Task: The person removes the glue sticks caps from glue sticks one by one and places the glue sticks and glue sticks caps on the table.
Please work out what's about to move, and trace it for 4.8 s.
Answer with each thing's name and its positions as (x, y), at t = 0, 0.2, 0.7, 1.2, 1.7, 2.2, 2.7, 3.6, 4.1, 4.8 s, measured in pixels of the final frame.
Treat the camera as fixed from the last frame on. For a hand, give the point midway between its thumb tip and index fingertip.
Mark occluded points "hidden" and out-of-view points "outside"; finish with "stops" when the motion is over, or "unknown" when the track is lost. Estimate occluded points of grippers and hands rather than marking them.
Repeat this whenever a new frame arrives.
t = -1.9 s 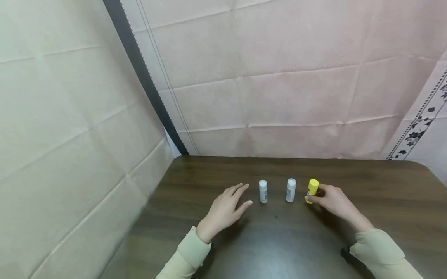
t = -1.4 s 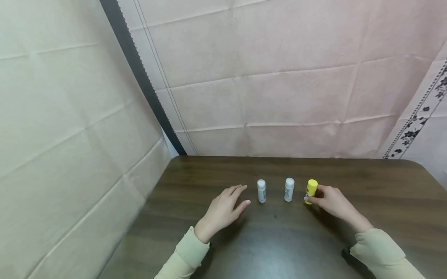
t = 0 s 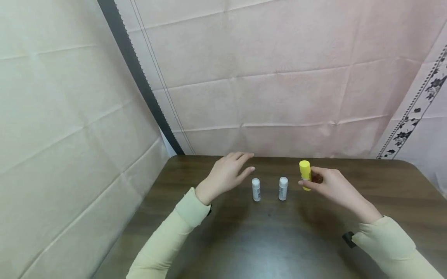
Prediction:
yellow glue stick: (307, 178) (306, 178) (293, 193) (295, 206) (292, 207) (288, 210) (286, 210) (285, 208) (285, 207) (289, 205)
yellow glue stick cap: (305, 167) (302, 168) (288, 183) hidden hidden hidden hidden hidden hidden (262, 178)
left hand: (252, 163) (261, 158) (291, 180) (285, 199) (282, 198) (276, 200) (275, 205) (275, 198) (274, 197) (260, 180)
right hand: (301, 184) (299, 184) (286, 196) (287, 210) (284, 210) (280, 213) (279, 214) (278, 212) (280, 213) (285, 213)

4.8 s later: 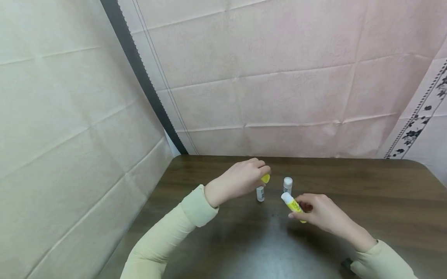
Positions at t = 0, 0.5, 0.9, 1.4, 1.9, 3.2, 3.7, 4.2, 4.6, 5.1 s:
yellow glue stick: (293, 206) (296, 205) (304, 203) (305, 205) (302, 206) (327, 204) (360, 200) (360, 203) (361, 206) (363, 207)
yellow glue stick cap: (265, 178) (238, 171) (210, 173) (206, 188) (212, 210) (206, 213) stops
left hand: (263, 181) (239, 175) (211, 176) (207, 191) (212, 212) (206, 216) stops
right hand: (289, 214) (292, 213) (299, 211) (299, 213) (297, 215) (324, 209) (357, 205) (357, 209) (360, 211) (363, 213)

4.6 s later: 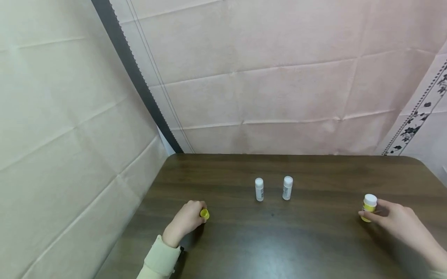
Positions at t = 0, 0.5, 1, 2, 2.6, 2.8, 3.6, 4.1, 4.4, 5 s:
yellow glue stick: (369, 208) (370, 208) (375, 210) (379, 214) stops
left hand: (204, 217) (204, 216) (204, 217) (204, 196) (218, 200) (219, 201) (223, 203) (222, 206) stops
right hand: (361, 209) (363, 211) (370, 216) (391, 188) (332, 170) (315, 170) (287, 176) (283, 184) (283, 193) (283, 195)

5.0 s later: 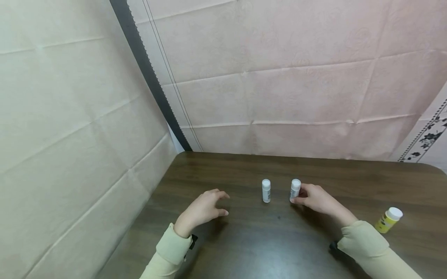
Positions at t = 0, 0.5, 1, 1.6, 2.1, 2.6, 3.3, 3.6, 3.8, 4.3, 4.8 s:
white glue stick: (295, 191) (295, 189) (300, 174) (300, 181) (303, 197) (296, 201) (291, 201) (289, 203) (290, 204) (288, 207) (286, 208)
translucent glue stick cap: (296, 183) (296, 180) (301, 164) (299, 172) (296, 187) (286, 191) (280, 191) (280, 194) hidden hidden hidden
left hand: (227, 207) (228, 206) (228, 207) (229, 207) (223, 209) (237, 189) (274, 188) (277, 195) (278, 197) (275, 199) (271, 202)
right hand: (291, 198) (291, 195) (294, 180) (295, 187) (300, 206) (293, 210) (288, 210) (285, 211) (285, 211) (283, 214) (282, 215)

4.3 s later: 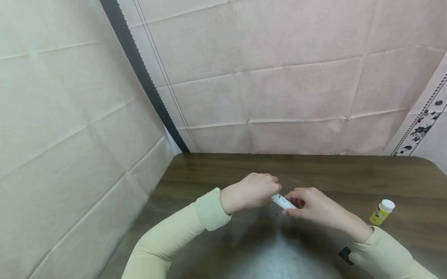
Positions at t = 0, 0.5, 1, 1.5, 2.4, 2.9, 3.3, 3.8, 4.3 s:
white glue stick: (284, 203) (282, 205) (297, 207) (295, 205) (296, 203) stops
translucent glue stick cap: hidden hidden (235, 166) (233, 160) (230, 153) (231, 164) (232, 185) (232, 200) (232, 202)
left hand: (272, 196) (268, 199) (233, 171) (234, 164) (233, 154) (234, 169) (234, 188) (234, 203) (234, 204)
right hand: (280, 210) (279, 212) (296, 217) (295, 215) (294, 212) stops

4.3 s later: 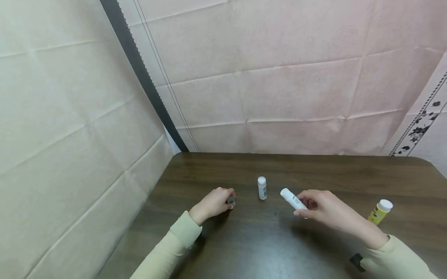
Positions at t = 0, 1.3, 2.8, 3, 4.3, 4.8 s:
white glue stick: (294, 201) (350, 198) (356, 219) stops
right hand: (292, 210) (342, 204) (351, 222) (351, 220) (298, 178) (260, 173)

